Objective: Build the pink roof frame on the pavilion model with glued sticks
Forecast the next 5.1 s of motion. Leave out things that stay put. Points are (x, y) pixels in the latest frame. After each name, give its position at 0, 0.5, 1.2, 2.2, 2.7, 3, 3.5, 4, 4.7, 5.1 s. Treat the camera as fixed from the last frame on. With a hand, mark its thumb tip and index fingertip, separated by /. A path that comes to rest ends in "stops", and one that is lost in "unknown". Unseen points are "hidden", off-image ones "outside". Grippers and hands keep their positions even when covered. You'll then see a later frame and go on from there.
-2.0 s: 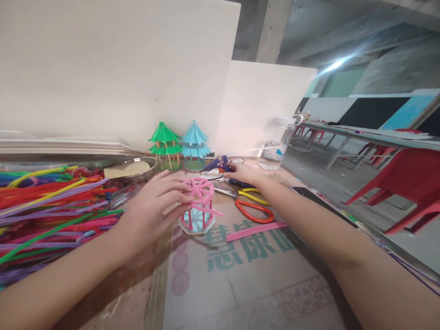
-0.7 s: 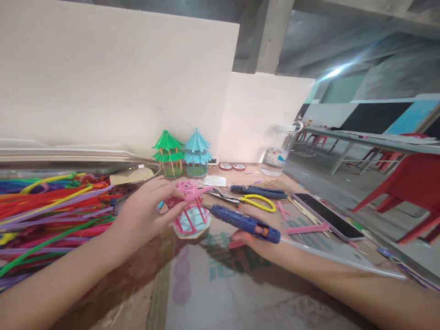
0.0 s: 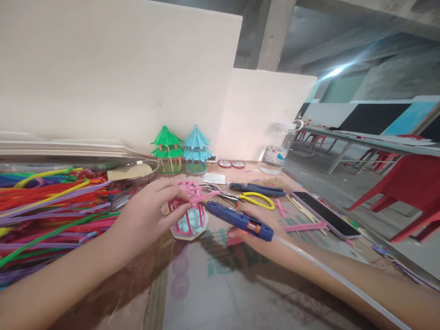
blue hot glue gun: (241, 221) (243, 220) (241, 218) (241, 218) (241, 216) (242, 216) (241, 217) (242, 217) (246, 183) (224, 158)
left hand: (190, 201)/(192, 201) (188, 201)/(190, 200) (186, 201)/(189, 201) (186, 201)/(189, 201) (187, 201)/(189, 201) (188, 201)/(189, 202) (187, 201)/(188, 202) (188, 202)/(188, 202) (184, 201)/(182, 204) (183, 205)/(184, 209)
right hand: (223, 229)/(236, 228) (224, 228)/(237, 226) (224, 225)/(239, 227) (225, 225)/(239, 227) (226, 224)/(239, 227) (225, 223)/(239, 226) (225, 225)/(238, 228) (226, 224)/(240, 226) (237, 187)/(235, 196) (220, 166)/(221, 164)

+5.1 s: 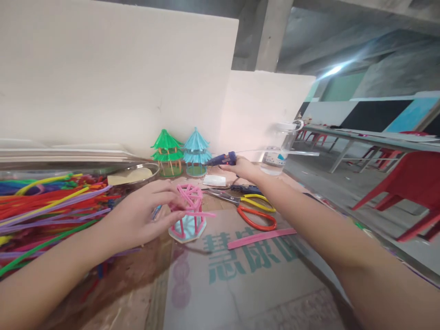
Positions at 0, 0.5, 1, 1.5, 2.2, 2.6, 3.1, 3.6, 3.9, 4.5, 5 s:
blue hot glue gun: (223, 160) (225, 165) (228, 172) stops
left hand: (183, 210)/(184, 214) (177, 211)/(183, 214) (180, 210)/(184, 213) (182, 211)/(184, 213) (183, 211)/(185, 214) (187, 210)/(189, 211) (188, 210)/(192, 213) (187, 209)/(193, 211) (185, 208)/(188, 202) (179, 205)/(180, 206) (185, 205)/(186, 182)

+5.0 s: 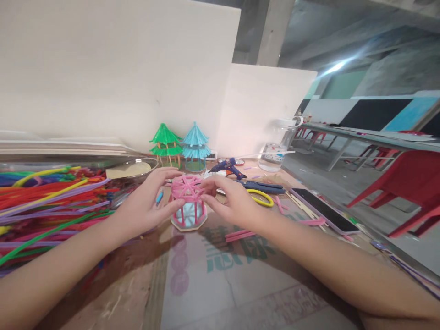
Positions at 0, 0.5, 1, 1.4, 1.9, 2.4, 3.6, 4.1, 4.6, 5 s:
left hand: (184, 199)/(185, 176) (186, 207)/(193, 199) (188, 206)/(191, 204) (189, 205)/(193, 204) (184, 209)/(191, 206) (186, 207)/(187, 212) (168, 187)/(168, 197) unknown
right hand: (201, 196)/(196, 192) (194, 206)/(185, 202) (193, 208)/(186, 206) (196, 207)/(186, 206) (196, 209)/(186, 208) (193, 211)/(186, 208) (207, 203)/(200, 193) (204, 201)/(198, 192) (204, 203)/(198, 193) (204, 197)/(199, 195)

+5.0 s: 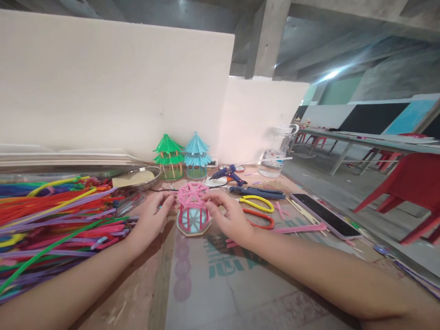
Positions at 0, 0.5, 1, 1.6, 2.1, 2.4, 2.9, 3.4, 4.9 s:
left hand: (176, 194)/(178, 199) (188, 203)/(191, 203) (183, 195)/(180, 214) (160, 187)/(151, 193) (173, 201)/(171, 195) (171, 185)/(169, 193) (179, 193)/(169, 204) (184, 203)/(177, 212) (183, 229)/(170, 249)

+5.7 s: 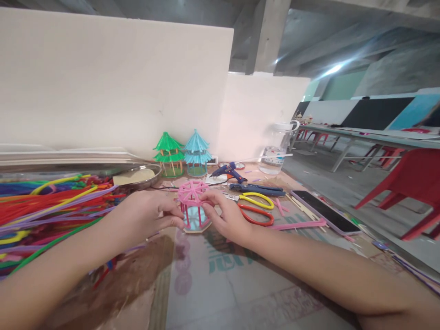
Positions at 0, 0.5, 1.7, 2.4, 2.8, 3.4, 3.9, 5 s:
pink pavilion model: (195, 206) (194, 206) (195, 205) (192, 203) (191, 202) (196, 207) (200, 211) (203, 213)
scissors with red and yellow handles: (244, 202) (244, 202) (244, 202) (234, 193) (238, 194) (227, 202) stops
right hand: (202, 205)/(197, 201) (201, 206)/(197, 200) (224, 186)/(220, 187) (245, 204)/(230, 188) (227, 205)/(230, 186) (221, 216)/(220, 195) (233, 208)/(222, 196) (237, 204)/(226, 197)

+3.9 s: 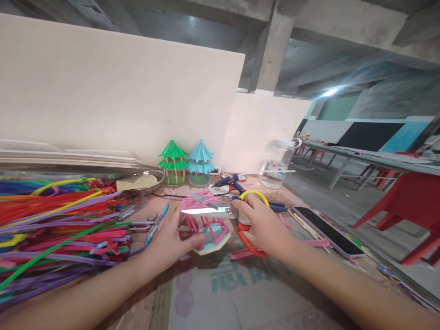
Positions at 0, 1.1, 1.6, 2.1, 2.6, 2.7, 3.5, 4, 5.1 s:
scissors with red and yellow handles: (235, 214) (234, 214) (239, 211) (255, 218) stops
left hand: (207, 232)/(198, 208) (208, 235)/(200, 211) (201, 238)/(201, 208) (201, 233)/(198, 208) stops
right hand: (238, 221)/(227, 208) (242, 217)/(231, 209) (242, 220)/(235, 202) (234, 205)/(231, 209) (211, 226)/(212, 212) (211, 228)/(213, 215) (215, 222)/(214, 222) (211, 224)/(210, 213) (212, 219)/(214, 221)

